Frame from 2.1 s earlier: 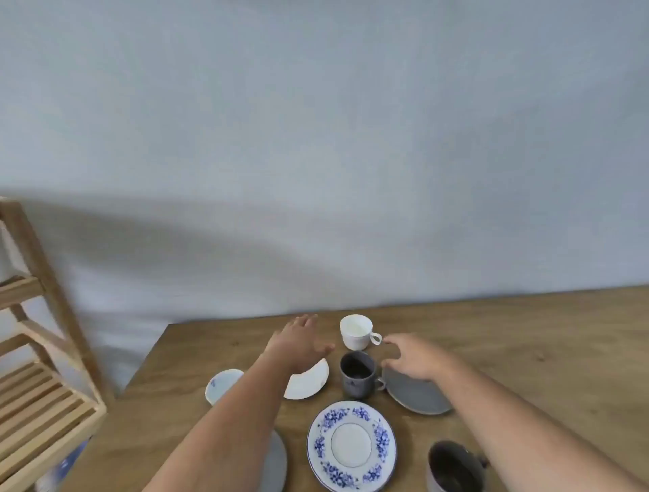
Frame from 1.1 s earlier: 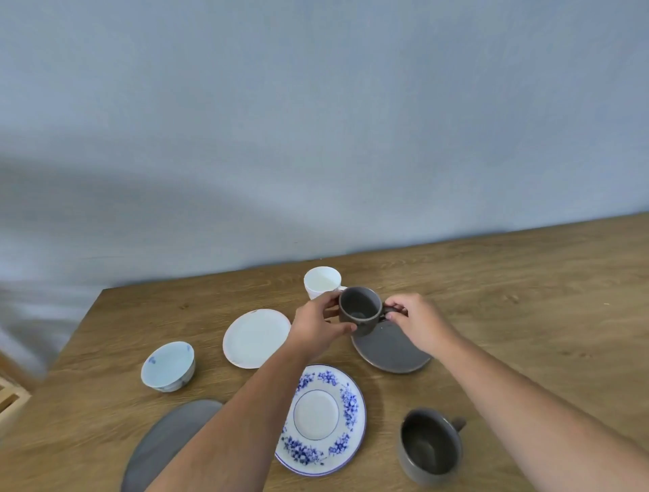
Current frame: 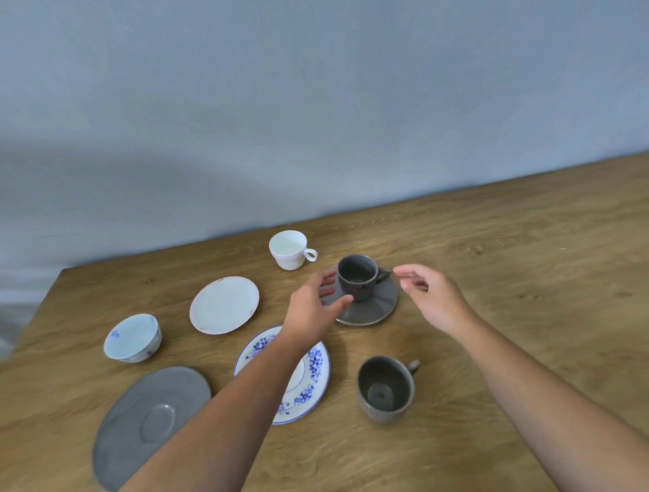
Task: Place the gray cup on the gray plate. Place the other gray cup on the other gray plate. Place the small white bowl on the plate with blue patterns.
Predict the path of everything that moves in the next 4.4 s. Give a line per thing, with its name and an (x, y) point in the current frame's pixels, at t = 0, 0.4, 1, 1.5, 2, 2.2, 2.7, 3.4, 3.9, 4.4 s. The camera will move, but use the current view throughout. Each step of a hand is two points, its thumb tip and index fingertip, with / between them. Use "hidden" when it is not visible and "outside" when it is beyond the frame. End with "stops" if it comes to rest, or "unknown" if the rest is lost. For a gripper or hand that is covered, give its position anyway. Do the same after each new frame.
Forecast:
gray cup: (385, 389) (385, 389) (356, 373) (163, 397) (136, 420) stops
small white bowl: (133, 339) (133, 339) (133, 339) (133, 339) (133, 339) (133, 339) (133, 339) (131, 316) (251, 334) (278, 362)
left hand: (351, 297)/(336, 270) (386, 425)/(359, 353) (362, 408)/(348, 349) (163, 435)/(151, 372) (133, 460)/(125, 395) (131, 457)/(122, 394) (98, 391)/(76, 347) (122, 347)/(112, 305) (249, 361)/(236, 321) (275, 392)/(260, 348)
right hand: (404, 282)/(392, 269) (426, 377)/(409, 358) (391, 367)/(385, 363) (206, 382)/(193, 377) (175, 406)/(164, 397) (173, 406)/(162, 399) (159, 355)/(159, 334) (146, 336)/(148, 302) (268, 360)/(257, 319) (296, 386)/(287, 343)

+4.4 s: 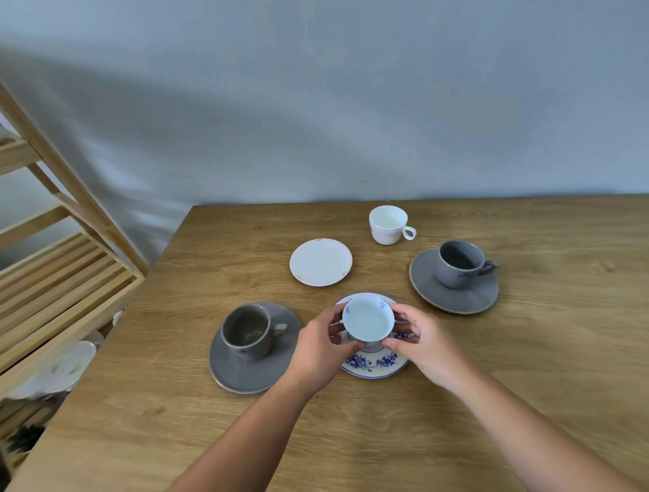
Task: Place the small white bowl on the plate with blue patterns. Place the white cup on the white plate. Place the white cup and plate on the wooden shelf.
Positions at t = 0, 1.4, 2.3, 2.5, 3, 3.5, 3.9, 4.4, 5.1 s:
white cup: (387, 224) (385, 218) (319, 246) (318, 247) (318, 249) (319, 248) (287, 229) (120, 252) outside
white plate: (320, 262) (320, 262) (320, 262) (320, 262) (320, 262) (320, 268) (287, 251) (131, 279) outside
left hand: (363, 346)/(353, 304) (379, 232)/(378, 210) (314, 266)/(307, 239) (313, 268)/(307, 241) (293, 263)/(284, 247) (294, 263)/(294, 258) (259, 247)/(262, 242) (84, 287)/(91, 282) outside
right hand: (382, 346)/(379, 307) (405, 224)/(409, 226) (340, 246)/(339, 245) (339, 247)/(338, 247) (358, 262)/(359, 253) (346, 262)/(348, 258) (318, 244)/(320, 240) (164, 259)/(169, 257) outside

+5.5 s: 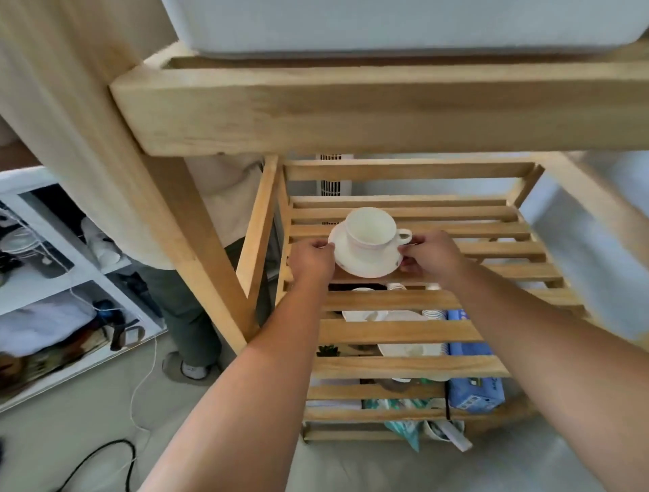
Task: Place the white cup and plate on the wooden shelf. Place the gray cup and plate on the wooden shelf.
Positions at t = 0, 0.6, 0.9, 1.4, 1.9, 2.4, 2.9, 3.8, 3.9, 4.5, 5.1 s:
gray cup: hidden hidden hidden hidden hidden hidden hidden outside outside (418, 302) (360, 282)
white cup: (370, 232) (362, 228) (360, 226) (354, 210) stops
white plate: (367, 256) (360, 251) (358, 249) (352, 231) stops
gray plate: outside outside outside outside outside outside outside outside outside (408, 335) (357, 310)
left hand: (329, 243)/(330, 240) (350, 263)/(325, 236) (346, 261)/(323, 234) (343, 243)/(320, 219) (381, 265)/(362, 233) outside outside outside outside (358, 305)/(357, 295) (314, 291)/(311, 284)
right hand: (401, 251)/(395, 246) (376, 260)/(390, 234) (374, 265)/(392, 233) (366, 245)/(382, 218) (409, 261)/(422, 230) unknown

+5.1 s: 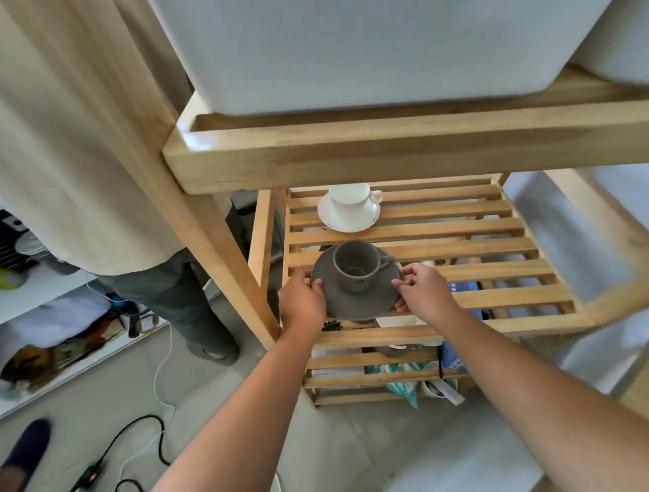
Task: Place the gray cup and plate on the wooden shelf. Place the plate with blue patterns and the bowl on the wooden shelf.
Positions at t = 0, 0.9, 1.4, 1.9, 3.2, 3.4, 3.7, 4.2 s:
small white bowl: hidden hidden hidden hidden outside (592, 340) (503, 273) (473, 241)
plate with blue patterns: hidden hidden hidden hidden outside (595, 363) (504, 287) (472, 254)
left hand: (316, 276)/(313, 269) (374, 316)/(366, 299) outside unknown
right hand: (393, 278)/(395, 275) (485, 319)/(478, 309) unknown

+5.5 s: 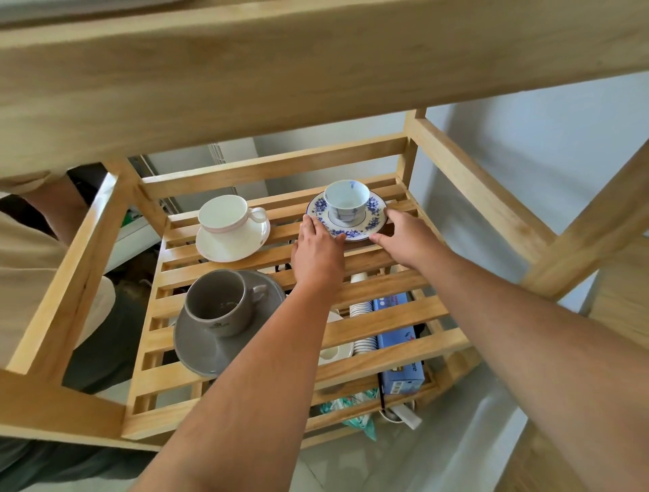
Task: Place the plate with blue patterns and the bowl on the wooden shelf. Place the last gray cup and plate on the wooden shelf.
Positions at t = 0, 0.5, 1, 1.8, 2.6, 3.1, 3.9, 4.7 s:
gray cup: hidden hidden hidden hidden hidden outside (388, 282) (378, 269)
gray plate: hidden hidden hidden hidden hidden outside (384, 310) (376, 294)
left hand: (340, 232)/(309, 211) (361, 288)/(336, 255) outside unknown
right hand: (371, 232)/(382, 209) (423, 266)/(425, 235) unknown

